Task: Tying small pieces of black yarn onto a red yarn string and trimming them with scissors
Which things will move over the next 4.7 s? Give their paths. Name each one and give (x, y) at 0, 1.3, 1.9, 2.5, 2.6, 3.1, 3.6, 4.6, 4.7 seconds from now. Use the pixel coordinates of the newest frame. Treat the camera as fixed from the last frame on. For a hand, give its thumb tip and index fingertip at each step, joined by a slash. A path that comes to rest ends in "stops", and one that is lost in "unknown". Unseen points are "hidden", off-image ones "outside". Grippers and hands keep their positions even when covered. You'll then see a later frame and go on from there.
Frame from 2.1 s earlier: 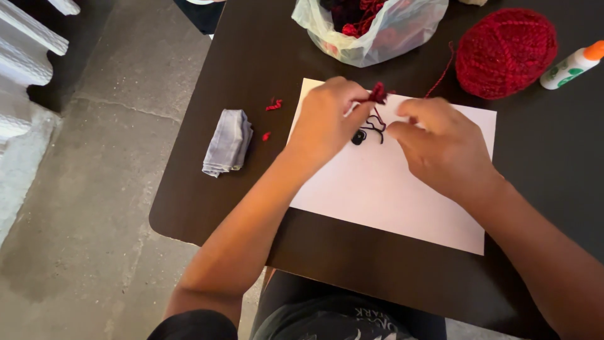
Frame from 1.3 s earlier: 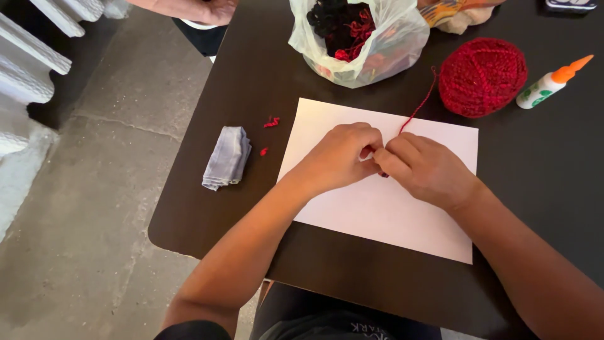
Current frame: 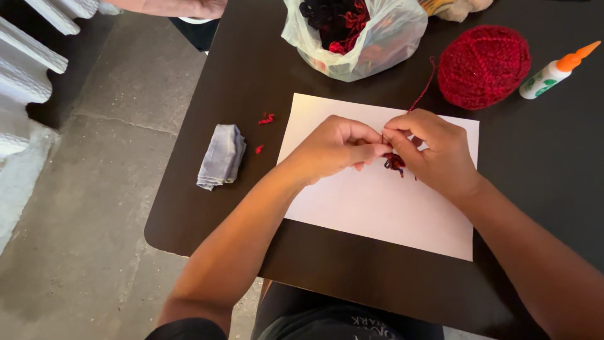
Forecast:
small red and black yarn bundle: (394, 161) (385, 134) (381, 138) (380, 133) (383, 133) (384, 121) (379, 129) (384, 128) (384, 121)
left hand: (378, 153)/(386, 150) (378, 132)/(382, 129) (380, 131)/(378, 124) (381, 126)/(382, 125) (382, 128)/(382, 125) (375, 124)/(373, 126) (361, 125)/(362, 127) (382, 125)/(382, 124) (385, 136)/(382, 120)
right hand: (387, 128)/(386, 132) (384, 143)/(396, 131) (393, 139)/(390, 135) (385, 133)/(388, 136) (391, 129)/(393, 136) (407, 123)/(406, 129) (399, 126)/(398, 130) (408, 126)/(394, 135) (411, 124)/(396, 135)

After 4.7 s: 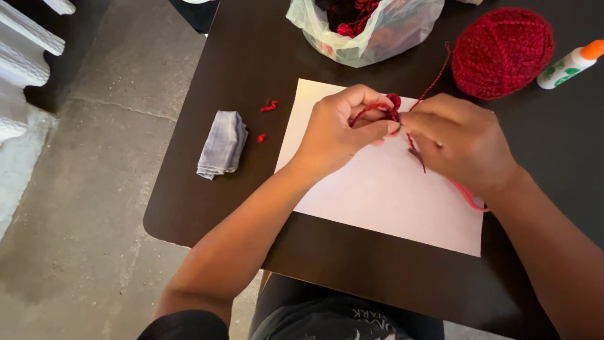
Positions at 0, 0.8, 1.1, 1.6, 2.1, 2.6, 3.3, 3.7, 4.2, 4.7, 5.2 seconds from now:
small red and black yarn bundle: (394, 110) (397, 107) (395, 109) (385, 109) (391, 112) (387, 116) (386, 122) (384, 126) (393, 119) (394, 114) (390, 118)
left hand: (395, 127)/(392, 110) (388, 125)/(391, 113) (391, 114)/(383, 121) (380, 106)/(377, 111) (380, 116)/(378, 100) (379, 125)/(370, 119) (377, 123)/(377, 126) (371, 126)/(377, 132) (394, 120)/(386, 124) (394, 121)/(384, 128) (387, 127)/(382, 130)
right hand: (423, 115)/(406, 127) (400, 126)/(408, 123) (399, 125)/(396, 126) (406, 120)/(396, 127) (408, 121)/(402, 125) (411, 121)/(405, 126) (417, 127)/(404, 128) (412, 128)/(397, 128) (427, 124)/(413, 124) (426, 117)/(425, 133) (417, 126)/(412, 132)

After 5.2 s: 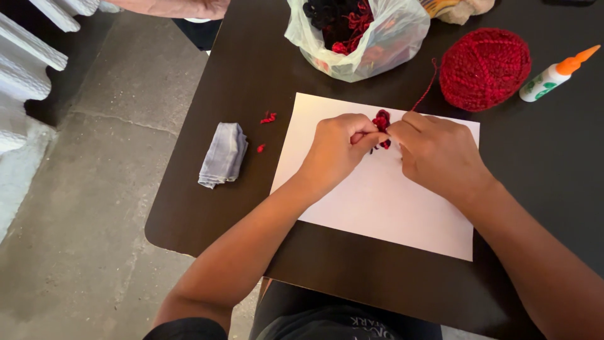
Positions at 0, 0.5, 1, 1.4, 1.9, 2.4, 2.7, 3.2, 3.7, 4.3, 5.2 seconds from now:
small red and black yarn bundle: (382, 128) (385, 129) (385, 122) (372, 114) (391, 119) (401, 127) (403, 117) (402, 116) (375, 96) hidden hidden
left hand: (379, 137)/(375, 140) (380, 142)/(374, 148) (382, 134)/(375, 142) (370, 122)/(374, 125) (379, 128)/(384, 133) (381, 137)/(387, 146) (378, 140)/(386, 149) (402, 151)/(395, 112) (360, 112)/(368, 113) (347, 9)/(349, 7) (363, 140)/(365, 141)
right hand: (408, 136)/(403, 142) (410, 145)/(406, 147) (407, 133)/(404, 134) (383, 145)/(379, 148) (398, 128)/(402, 102) (395, 128)/(397, 125) (396, 127)/(403, 126) (402, 128)/(403, 120) (404, 116)/(400, 109) (370, 190)/(389, 191) (426, 147)/(415, 154)

